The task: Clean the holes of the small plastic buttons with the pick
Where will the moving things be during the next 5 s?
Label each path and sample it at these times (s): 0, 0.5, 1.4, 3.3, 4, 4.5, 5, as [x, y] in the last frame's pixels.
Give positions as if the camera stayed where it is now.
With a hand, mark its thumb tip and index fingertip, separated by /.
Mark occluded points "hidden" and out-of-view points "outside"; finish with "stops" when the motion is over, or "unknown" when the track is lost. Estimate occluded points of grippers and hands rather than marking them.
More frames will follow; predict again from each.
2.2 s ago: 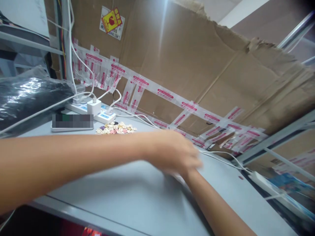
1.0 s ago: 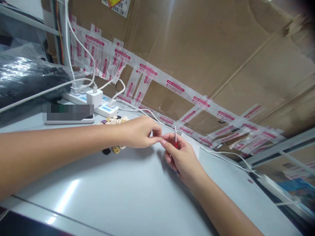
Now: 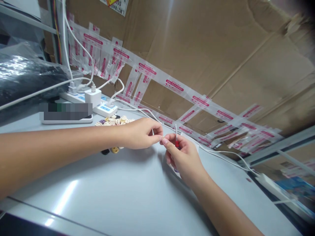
left hand: [163, 140]/[159, 141] [164, 139]/[160, 142] [160, 144]/[167, 146] [154, 143]/[159, 142] [154, 141]/[159, 141] [157, 134]/[158, 132] [163, 135]/[161, 135]

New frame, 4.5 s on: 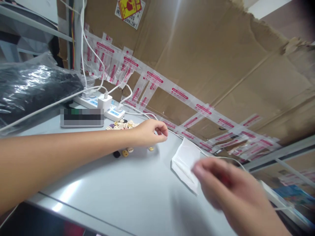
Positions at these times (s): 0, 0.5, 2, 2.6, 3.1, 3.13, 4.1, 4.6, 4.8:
left hand: [165, 140]/[166, 138] [171, 141]/[168, 141] [169, 149]/[167, 150] [170, 149]/[166, 150] [168, 147]/[167, 149] [168, 147]/[168, 149] [167, 148]/[167, 148] [168, 147]/[167, 147] [170, 148]/[167, 149]

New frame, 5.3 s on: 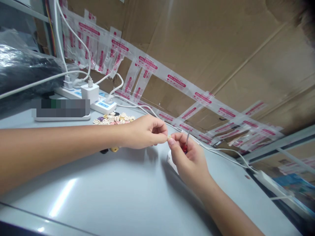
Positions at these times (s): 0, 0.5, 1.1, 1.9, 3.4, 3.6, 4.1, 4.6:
small screwdriver pick with red and purple handle: [185, 149] [184, 149] [183, 151] [185, 149] [188, 150] [188, 150] [190, 150] [195, 151]
small pale yellow button: [169, 137] [168, 139] [167, 142] [167, 139] [172, 138] [171, 138] [175, 138] [180, 139]
left hand: [167, 141]/[164, 141] [170, 146]/[163, 147] [166, 148]/[161, 146] [166, 147]/[164, 142] [175, 143]/[166, 144] [174, 143]/[165, 144] [182, 143]/[169, 147] [189, 147]/[173, 148]
right hand: [169, 138]/[168, 144] [170, 139]/[170, 150] [166, 143]/[167, 151] [166, 140]/[167, 147] [171, 139]/[170, 145] [170, 139]/[169, 145] [174, 138]/[173, 146] [175, 139]/[178, 147]

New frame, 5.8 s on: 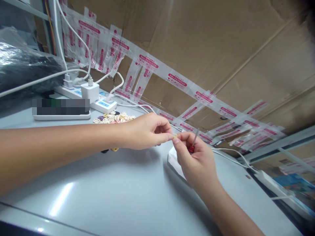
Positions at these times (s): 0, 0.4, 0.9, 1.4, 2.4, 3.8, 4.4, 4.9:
small screwdriver pick with red and purple handle: [191, 149] [191, 147] [191, 148] [189, 147] [193, 147] [194, 145] [196, 145] [197, 144]
small pale yellow button: [175, 136] [175, 135] [174, 137] [171, 138] [167, 133] [170, 136] stops
thin white pick: hidden hidden hidden [156, 137] hidden [162, 130] [169, 132] [158, 134]
left hand: [171, 140]/[167, 141] [148, 157]/[151, 152] [149, 146]/[150, 150] [154, 140]/[157, 141] [169, 133]/[169, 134] [173, 141]/[174, 136] [174, 141]/[176, 138] [173, 143]/[176, 142]
right hand: [172, 137]/[174, 144] [174, 136]/[177, 143] [172, 138]/[176, 144] [169, 137]/[174, 142] [173, 135]/[175, 134] [172, 135]/[174, 136] [174, 135]/[175, 135] [174, 138]/[181, 137]

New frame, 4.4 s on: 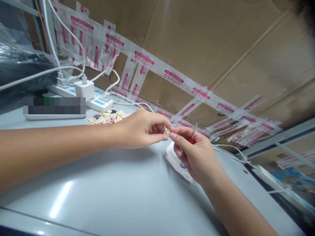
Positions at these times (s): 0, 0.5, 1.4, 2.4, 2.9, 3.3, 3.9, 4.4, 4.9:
small screwdriver pick with red and purple handle: [191, 141] [192, 140] [191, 140] [189, 142] [188, 143] [184, 144] [183, 144] [175, 154] [172, 149]
folded white tissue: [177, 161] [177, 161] [177, 161] [177, 161] [177, 161] [177, 161] [177, 161] [177, 161] [183, 139]
thin white pick: [164, 128] [153, 131] [154, 129] [154, 133] [154, 134] [155, 135] [157, 137] hidden hidden
left hand: [169, 138]/[172, 134] [168, 140]/[171, 138] [170, 137]/[171, 135] [170, 140]/[170, 140] [168, 139]/[166, 141] [165, 138]/[160, 144] [164, 139]/[161, 144] [149, 134]/[154, 133] [148, 137]/[146, 141]
right hand: [169, 132]/[171, 132] [169, 134]/[177, 133] [170, 131]/[170, 134] [167, 135]/[172, 134] [166, 136]/[169, 135] [164, 137]/[166, 137] [163, 137]/[163, 138] [173, 156]/[180, 166] [175, 153]/[174, 160]

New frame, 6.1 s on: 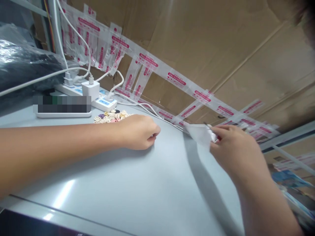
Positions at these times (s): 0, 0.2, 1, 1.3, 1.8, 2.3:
small screwdriver pick with red and purple handle: [216, 133] [246, 120] [192, 145] [158, 142] [160, 139] [160, 139]
folded white tissue: [201, 134] [220, 127] [182, 154] [189, 147] stops
left hand: [151, 137]/[148, 141] [151, 135]/[150, 138] [149, 131]/[150, 132] [148, 127]/[146, 129] [202, 209]/[210, 188] outside/[233, 230]
right hand: [209, 139]/[203, 133] [242, 130]/[228, 127] [176, 134]/[179, 142] [159, 128]/[158, 134] [210, 156]/[212, 151] [207, 171]/[205, 160]

